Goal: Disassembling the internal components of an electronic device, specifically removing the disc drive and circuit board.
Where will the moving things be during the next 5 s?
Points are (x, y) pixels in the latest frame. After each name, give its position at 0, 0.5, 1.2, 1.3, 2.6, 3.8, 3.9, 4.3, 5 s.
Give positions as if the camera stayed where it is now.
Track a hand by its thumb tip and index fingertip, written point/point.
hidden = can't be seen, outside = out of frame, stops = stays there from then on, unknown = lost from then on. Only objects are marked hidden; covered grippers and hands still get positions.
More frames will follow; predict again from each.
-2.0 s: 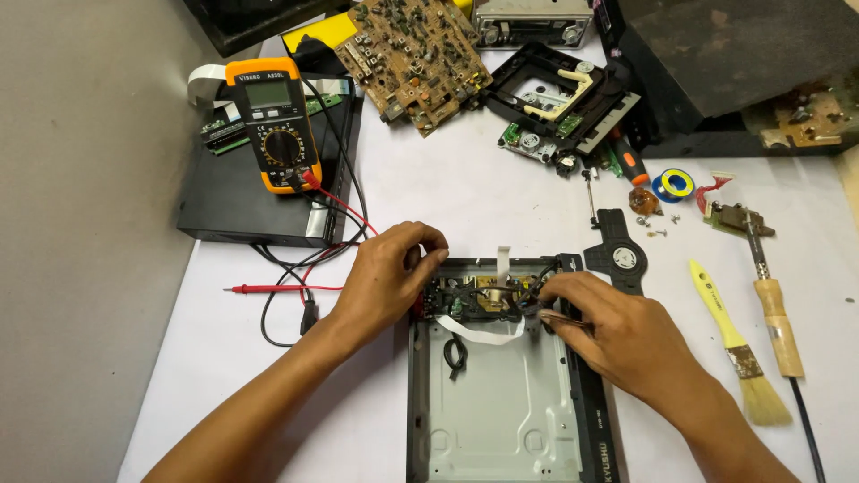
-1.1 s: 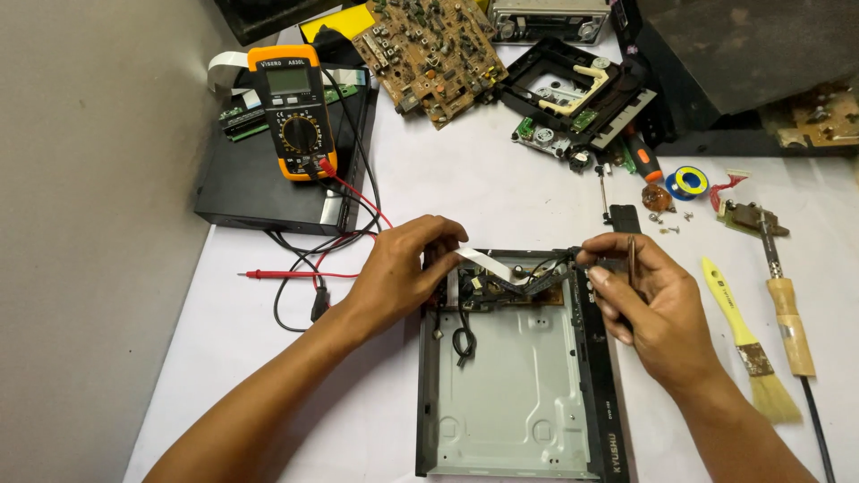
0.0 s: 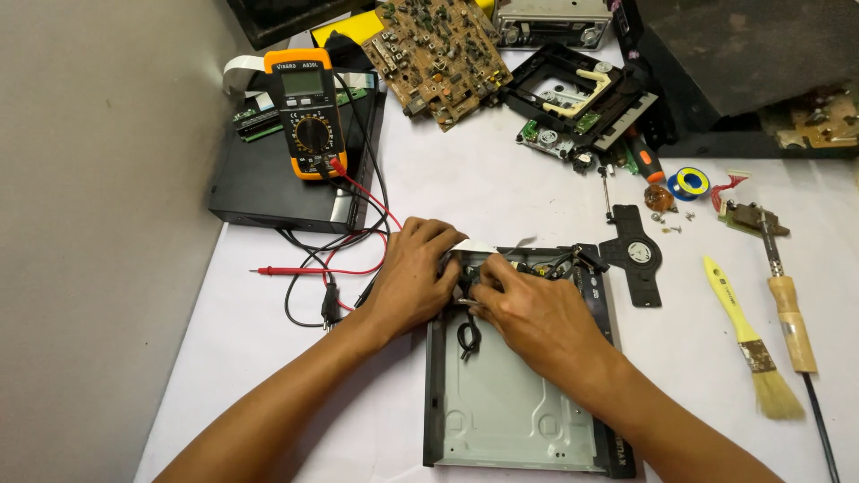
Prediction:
black-handled screwdriver: hidden hidden hidden hidden (531, 283) (565, 226) (566, 224) hidden hidden
metal tweezers: (467, 303) (496, 261) (482, 294) (484, 292) (520, 279) (546, 213) (548, 210) (493, 259) (492, 255)
black wire bundle: (561, 264) (561, 264) (561, 264) (561, 264) (486, 284) (516, 216) (517, 213) (502, 228) (492, 219)
wide white ribbon cable: (472, 247) (473, 249) (475, 249) (480, 252) (478, 244) (480, 230) (480, 226) hidden hidden
left hand: (455, 261)/(465, 242) (471, 265)/(466, 249) (467, 275)/(465, 249) (467, 278)/(465, 249) (471, 267)/(467, 250) (491, 265)/(480, 203) (491, 260)/(486, 211) (481, 250)/(480, 218) (478, 236)/(465, 212)
right hand: (477, 306)/(484, 302) (492, 273)/(505, 275) (488, 299)/(484, 281) (494, 299)/(490, 281) (503, 299)/(499, 272) (541, 228)/(537, 184) (543, 224)/(540, 187) (501, 268)/(507, 261) (487, 264)/(494, 255)

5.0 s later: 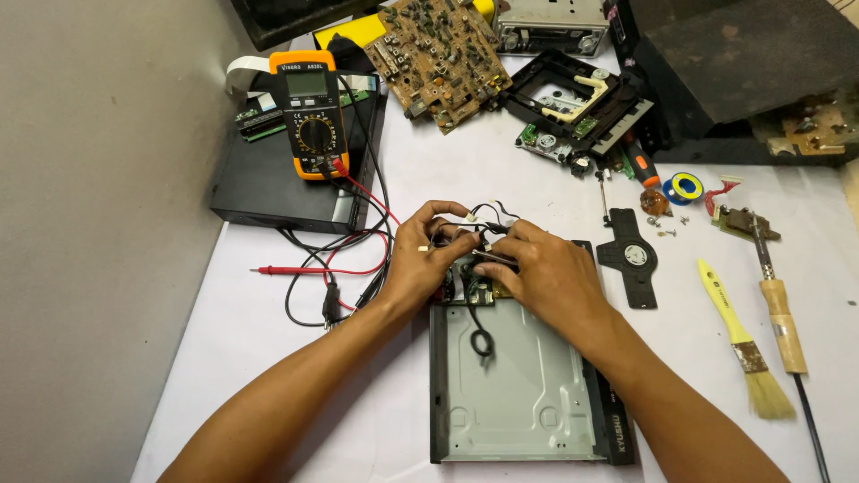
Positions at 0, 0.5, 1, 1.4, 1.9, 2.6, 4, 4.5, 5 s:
black-handled screwdriver: hidden hidden hidden (545, 182) (580, 245) (585, 275) hidden hidden hidden
metal tweezers: (494, 258) (501, 262) (502, 251) (534, 173) (561, 232) (567, 263) (470, 273) (465, 270) (450, 281)
black wire bundle: (494, 223) (520, 226) (516, 215) (539, 221) (509, 224) stops
wide white ribbon cable: hidden hidden hidden (472, 241) (482, 242) (489, 241) (498, 211) stops
left hand: (480, 239)/(466, 215) (472, 269)/(484, 225) (470, 273)/(485, 230) (468, 271)/(478, 230) (462, 254)/(477, 225) (460, 253)/(481, 228) (454, 259)/(468, 250) (445, 261)/(467, 235) (444, 263)/(457, 239)
right hand: (488, 266)/(495, 258) (491, 266)/(498, 262) (494, 255)/(505, 248) (527, 183)/(532, 176) (557, 241)/(551, 232) (560, 276)/(566, 267) (482, 275)/(469, 274) (473, 277)/(466, 268) (459, 288)/(455, 283)

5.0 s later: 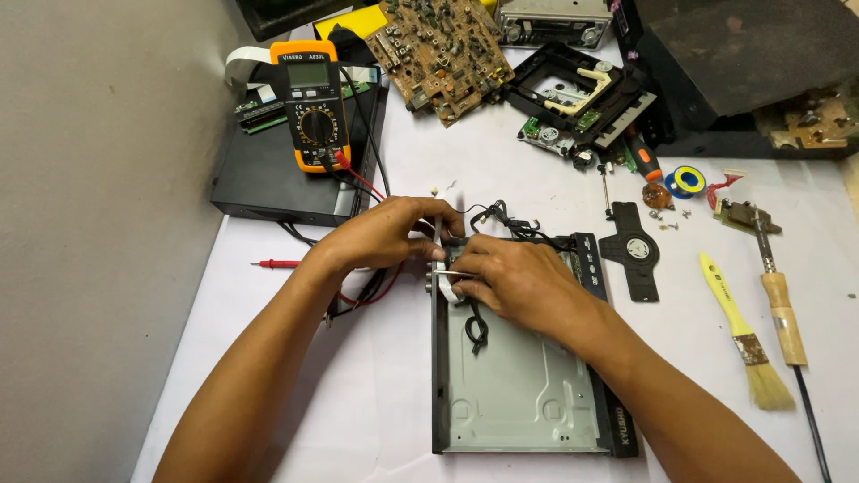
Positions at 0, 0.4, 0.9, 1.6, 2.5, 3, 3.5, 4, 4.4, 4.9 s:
black-handled screwdriver: hidden hidden (572, 223) (567, 263) (589, 260) (595, 253) (618, 237) (632, 253) (626, 250) (616, 250)
metal tweezers: (452, 274) (452, 269) (553, 208) (556, 255) (577, 243) (577, 230) (583, 236) hidden hidden hidden
left hand: (446, 256)/(460, 231) (445, 286)/(460, 245) (446, 288)/(452, 252) (461, 208)/(465, 204) (497, 290)/(493, 253) (492, 293)/(490, 253) (502, 290)/(496, 251) (501, 303)/(506, 250) (501, 294)/(500, 260) (501, 295)/(500, 261)
right hand: (462, 280)/(457, 275) (451, 276)/(458, 275) (542, 222)/(541, 197) (559, 268)/(562, 257) (566, 254)/(569, 252) (591, 260)/(573, 228) (611, 249)/(620, 226) (620, 264)/(631, 243) (608, 257)/(623, 231) (594, 261)/(610, 236)

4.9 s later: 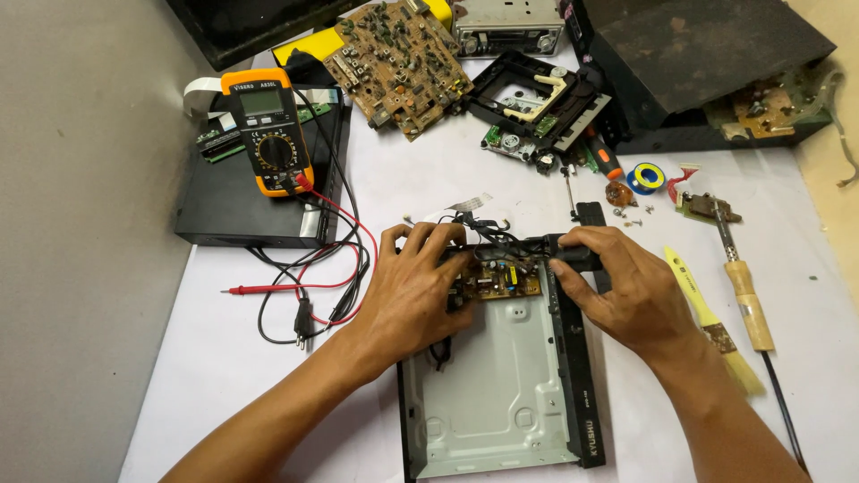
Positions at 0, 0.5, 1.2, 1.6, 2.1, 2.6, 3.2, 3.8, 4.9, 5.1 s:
black-handled screwdriver: (569, 252) (531, 249) (503, 251) (502, 251) (505, 253) (505, 253) (505, 253) (510, 256) stops
left hand: (467, 304)/(462, 270) (465, 305)/(455, 276) (469, 298)/(455, 270) (467, 299)/(455, 271) (467, 300)/(451, 266) (459, 325)/(441, 265) (452, 317)/(451, 272) (451, 314)/(456, 270) (464, 300)/(452, 273) (461, 304)/(451, 273)
right hand: (549, 264)/(563, 239) (519, 259)/(542, 245) (525, 256)/(514, 246) (497, 250)/(531, 229) (507, 270)/(505, 243) (513, 257)/(524, 239) (514, 248)/(530, 232) (502, 267)/(514, 238) (527, 258)/(523, 253) (524, 247)/(533, 236)

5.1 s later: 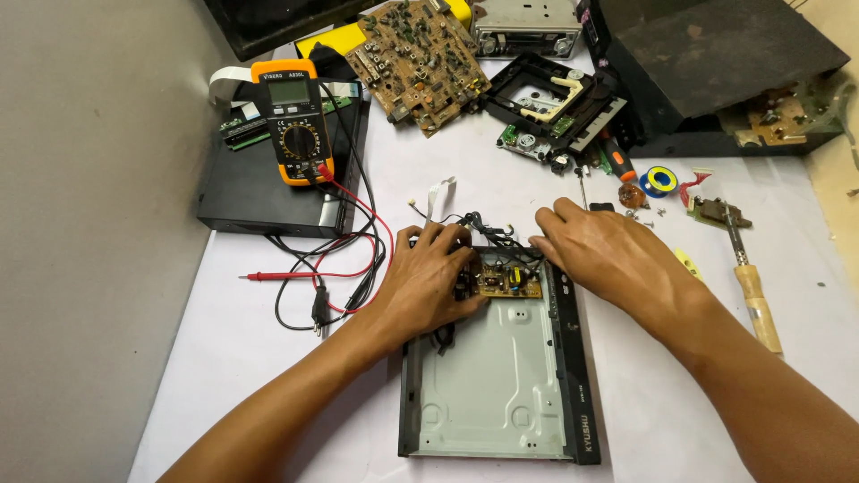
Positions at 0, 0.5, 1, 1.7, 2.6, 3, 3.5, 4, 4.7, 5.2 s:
left hand: (476, 297)/(467, 266) (478, 298)/(468, 265) (492, 300)/(482, 269) (490, 301)/(478, 269) (490, 299)/(478, 270) (494, 298)/(480, 268) (491, 299)/(477, 269) (498, 297)/(480, 267) stops
right hand: (543, 242)/(551, 232) (537, 259)/(542, 228) (535, 258)/(541, 242) (544, 255)/(538, 241) (533, 250)/(540, 236) (533, 254)/(525, 239) (533, 242)/(541, 223) (530, 257)/(530, 242) (530, 234)/(554, 225) (530, 251)/(533, 234)

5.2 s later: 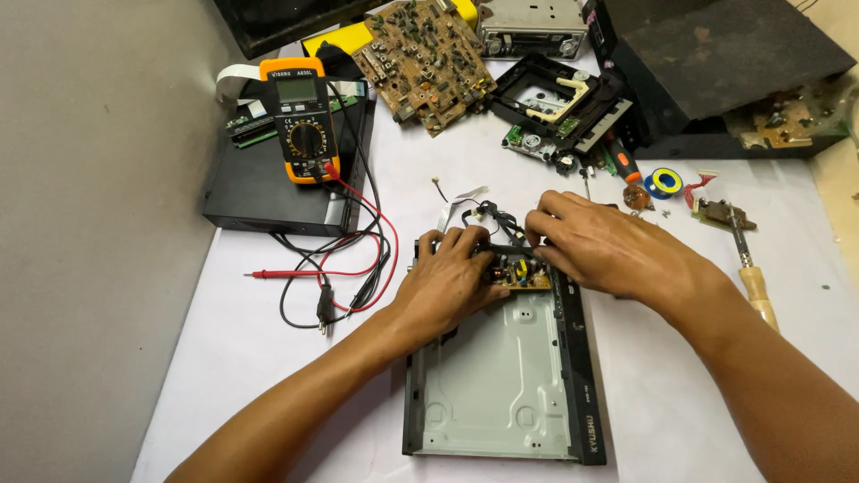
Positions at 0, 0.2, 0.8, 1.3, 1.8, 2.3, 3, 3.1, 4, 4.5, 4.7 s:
small brown power circuit board: (518, 272) (517, 276) (513, 282) (516, 272) (499, 241) (502, 226) (532, 286) (534, 283) stops
black-handled screwdriver: (530, 248) (533, 249) (539, 249) (586, 236) (653, 272) (637, 300) hidden hidden hidden hidden hidden
left hand: (505, 294)/(485, 266) (500, 297)/(485, 267) (497, 299)/(486, 264) (509, 295)/(494, 261) (485, 266)/(478, 230) (485, 256)/(474, 224) (525, 311)/(528, 255) (519, 311)/(520, 251) (496, 274)/(504, 245) stops
right hand: (536, 252)/(539, 235) (536, 236)/(554, 224) (531, 261)/(547, 238) (562, 239)/(568, 222) (644, 258)/(650, 253) (606, 310)/(622, 299) (576, 296)/(566, 263) (577, 296)/(567, 263) (585, 294)/(573, 289) (583, 299)/(583, 282) (584, 297)/(582, 280)

